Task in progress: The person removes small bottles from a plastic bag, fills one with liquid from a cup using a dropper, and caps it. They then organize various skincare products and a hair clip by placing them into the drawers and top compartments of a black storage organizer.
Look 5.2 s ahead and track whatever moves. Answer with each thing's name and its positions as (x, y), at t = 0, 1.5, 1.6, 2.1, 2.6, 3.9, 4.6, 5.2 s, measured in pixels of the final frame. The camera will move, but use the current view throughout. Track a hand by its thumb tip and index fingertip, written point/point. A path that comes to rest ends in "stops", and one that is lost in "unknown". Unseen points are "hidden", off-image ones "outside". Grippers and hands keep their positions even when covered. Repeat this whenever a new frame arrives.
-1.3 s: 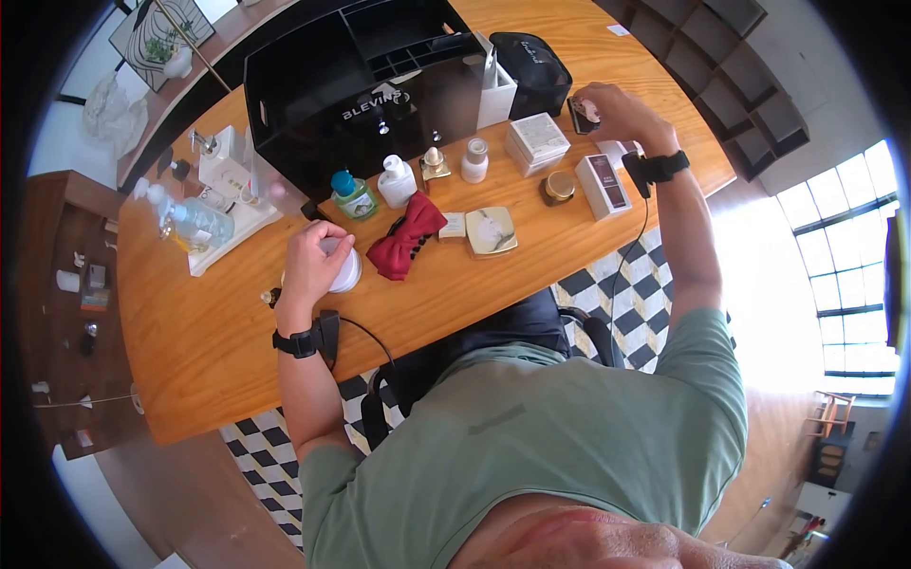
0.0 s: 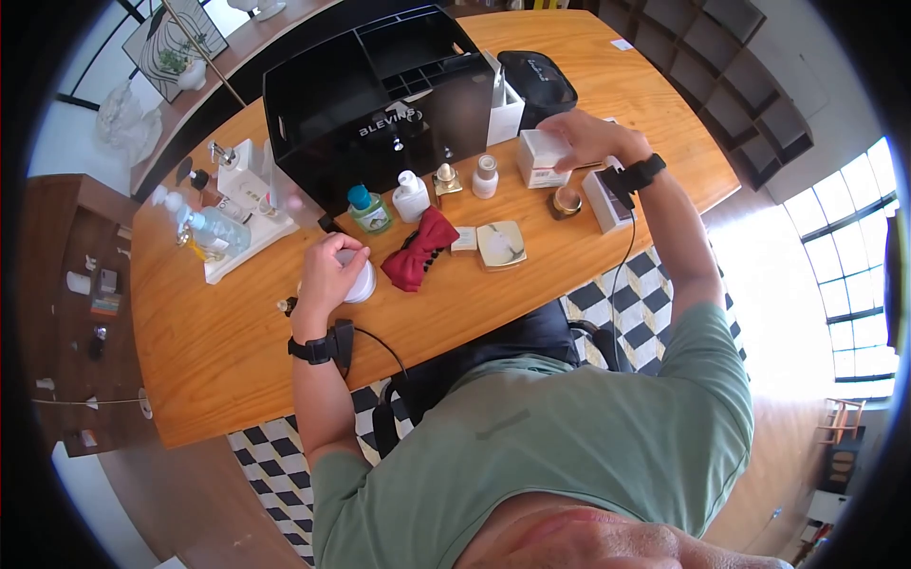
white square carton with red stripe: (542, 156) (328, 34) (313, 48) (297, 85) stops
right hand: (563, 168)/(540, 133) (342, 39)/(325, 2) (316, 52)/(312, 23) (291, 87)/(305, 63) (297, 100)/(295, 74) (296, 100)/(323, 69) (367, 55)/(365, 23) (633, 176)/(642, 180)

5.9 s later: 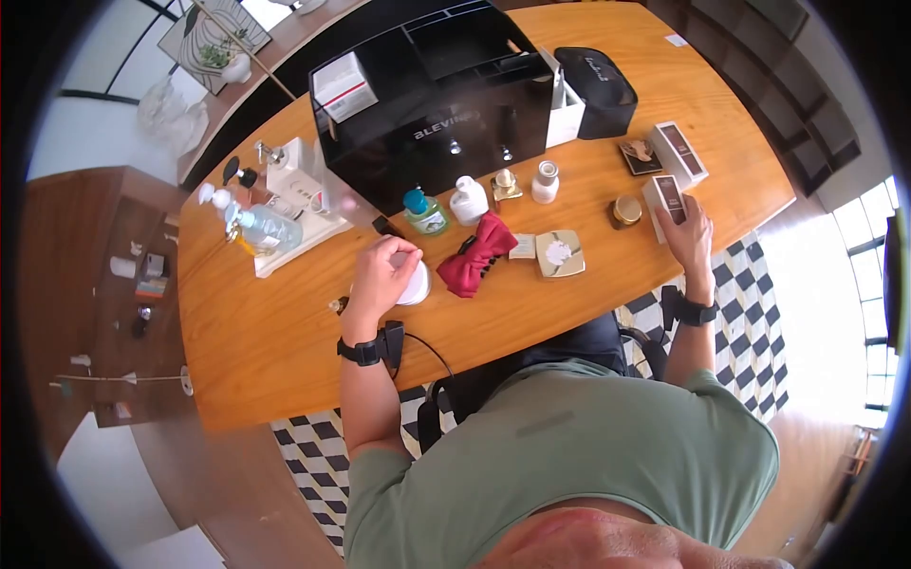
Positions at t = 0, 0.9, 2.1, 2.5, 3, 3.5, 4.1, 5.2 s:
round white cream jar: (413, 282) (407, 278) (421, 293) (419, 286) (441, 307) (446, 307) (366, 61) (345, 121)
square jar with shiny gold lid: (559, 253) (559, 253) (555, 258) (557, 259) (549, 271) stops
left hand: (416, 252)/(410, 250) (413, 305)/(400, 250) (419, 321)/(421, 265) (420, 317)/(408, 245) (437, 344)/(436, 254) (435, 357)/(429, 248) (440, 308)/(434, 265) (439, 301)/(433, 267)
right hand: (658, 207)/(676, 199) (658, 202)/(679, 198) (560, 282)/(554, 228) (562, 284)/(557, 229) (467, 338)/(448, 277) (455, 345)/(421, 284) (375, 85)/(367, 17) (351, 142)/(365, 96)

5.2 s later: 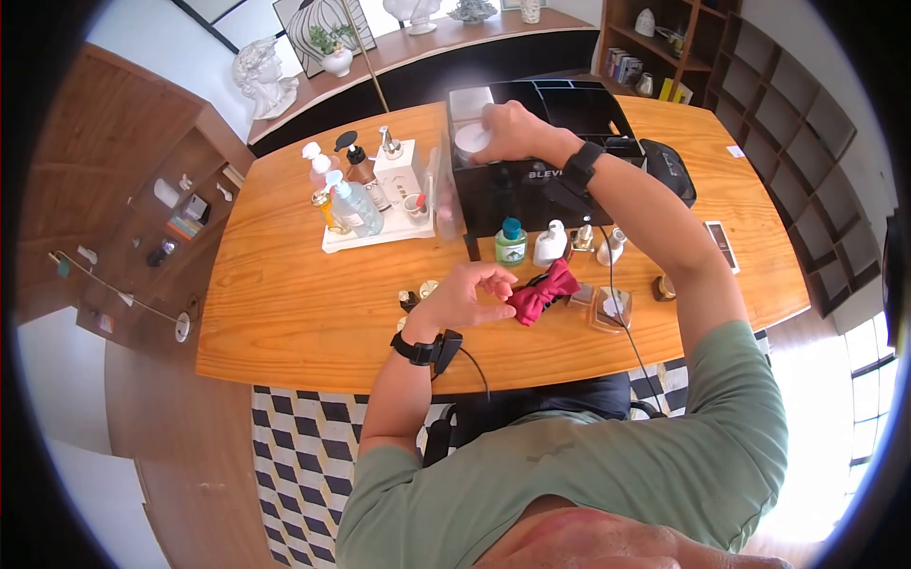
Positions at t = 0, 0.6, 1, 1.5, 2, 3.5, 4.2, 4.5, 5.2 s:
square jar with shiny gold lid: (612, 309) (612, 309) (612, 309) (612, 309) (612, 309) (578, 103) (514, 103) (509, 112) (509, 115)
left hand: (512, 313)/(514, 284) (513, 314)/(514, 285) (514, 315)/(514, 286) (515, 315)/(515, 287) (497, 285)/(497, 276) (491, 333)/(502, 318) (498, 334)/(507, 318) stops
right hand: (476, 160)/(494, 128) (476, 152)/(496, 124) (476, 163)/(493, 131) (478, 157)/(501, 126) (638, 246)/(646, 213) (609, 147)/(619, 99) (525, 119)/(523, 93) (523, 126)/(521, 104) (524, 126)/(524, 107)

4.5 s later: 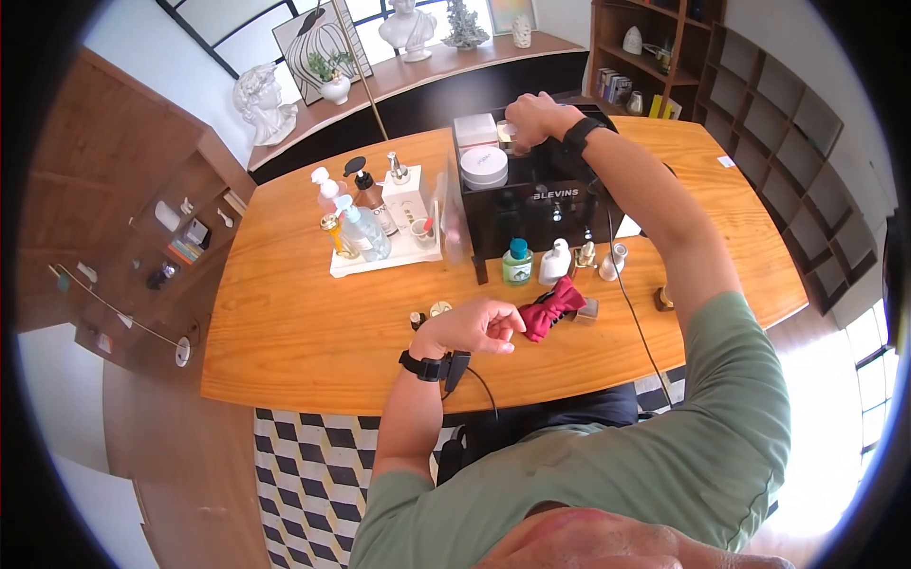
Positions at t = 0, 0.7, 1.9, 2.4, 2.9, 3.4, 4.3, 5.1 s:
left hand: (512, 350)/(519, 335) (514, 353)/(520, 336) (517, 354)/(523, 335) (517, 353)/(522, 335) (518, 354)/(521, 335) (517, 352)/(522, 333) (381, 280)/(379, 286) (430, 354)/(413, 334)
right hand: (525, 150)/(522, 129) (526, 150)/(525, 131) (525, 132)/(525, 116) (522, 140)/(517, 130) (522, 148)/(521, 128) (521, 146)/(519, 132) (681, 303)/(691, 290) (655, 308)/(669, 286)

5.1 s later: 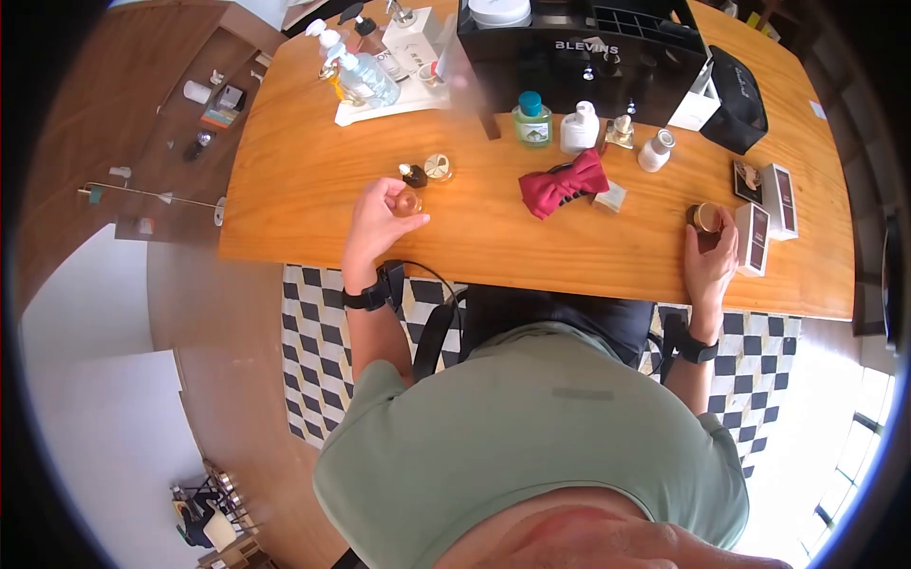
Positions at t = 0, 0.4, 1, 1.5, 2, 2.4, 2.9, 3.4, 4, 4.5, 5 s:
brown jar with round gold lid: (705, 220) (706, 223) (708, 224) (708, 223) (704, 218) (704, 218) (702, 215) (701, 216) (703, 215) (712, 203) outside
small red bottle with gold cap: (407, 203) (438, 213) (522, 211) (528, 187) (513, 183) (513, 182) (510, 182) (507, 182) (509, 182) (506, 184) (502, 187)
left hand: (420, 213)/(404, 189) (441, 224)/(433, 204) (506, 228)/(509, 203) (517, 208)/(514, 180) (514, 213)/(515, 181) (514, 211)/(515, 182) stops
right hand: (695, 227)/(719, 208) (694, 234)/(717, 210) (694, 234)/(719, 207) (694, 232)/(718, 208) (690, 229)/(714, 203) (690, 231)/(715, 206) (688, 227)/(714, 201) (689, 226)/(714, 201) (690, 227)/(715, 204) (698, 219)/(728, 191) outside

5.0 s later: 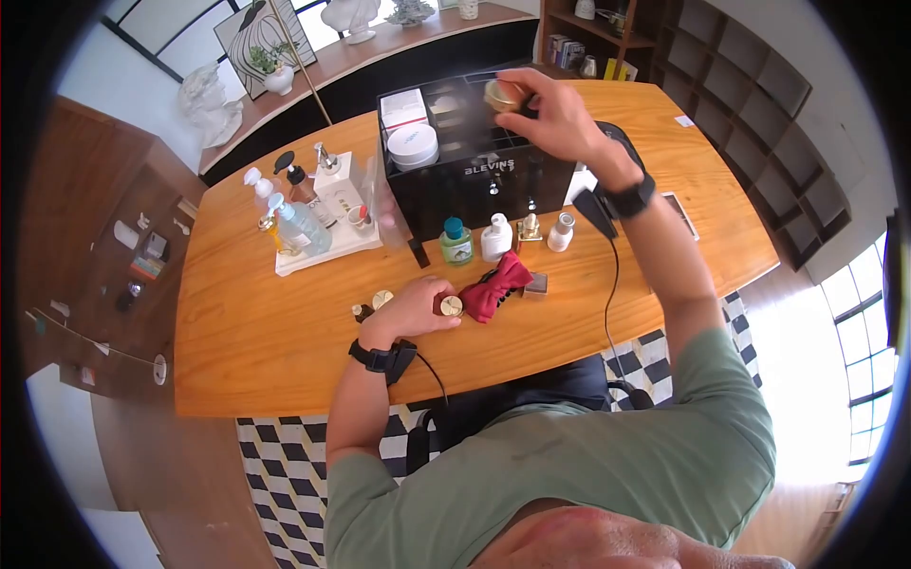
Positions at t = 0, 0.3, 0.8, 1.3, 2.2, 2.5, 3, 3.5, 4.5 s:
brown jar with round gold lid: (505, 97) (459, 96) (444, 111) (445, 121) (499, 62) (509, 74) (493, 87) (532, 108) (576, 274)
right hand: (503, 117)/(501, 74) (461, 112)/(454, 85) (460, 124)/(452, 109) (459, 128)/(455, 119) (497, 77)/(497, 46) (511, 91)/(509, 67) (499, 115)/(500, 100) (523, 98)/(524, 68) (578, 285)/(577, 257)

